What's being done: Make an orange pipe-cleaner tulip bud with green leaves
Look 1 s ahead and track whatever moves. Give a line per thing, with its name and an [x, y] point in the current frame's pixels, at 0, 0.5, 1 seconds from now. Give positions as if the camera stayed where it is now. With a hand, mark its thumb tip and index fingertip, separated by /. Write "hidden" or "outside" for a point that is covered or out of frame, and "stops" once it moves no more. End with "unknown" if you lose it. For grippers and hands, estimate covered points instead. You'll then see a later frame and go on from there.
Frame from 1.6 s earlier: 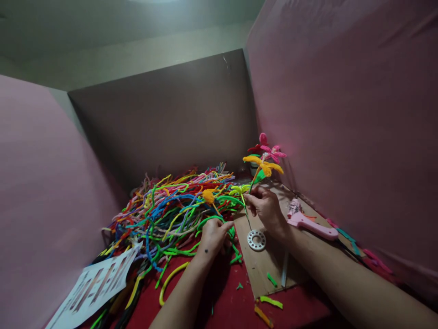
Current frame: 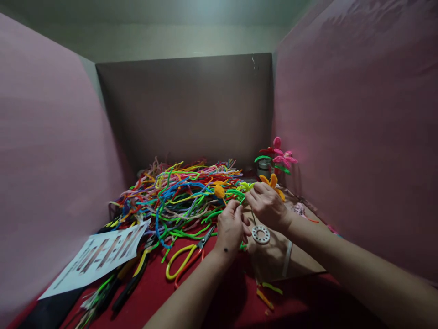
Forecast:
orange open-petal pipe-cleaner flower: [271, 186] [246, 173] [258, 176]
left hand: [244, 207]/[246, 211] [242, 201]/[239, 205] [251, 205]/[250, 210]

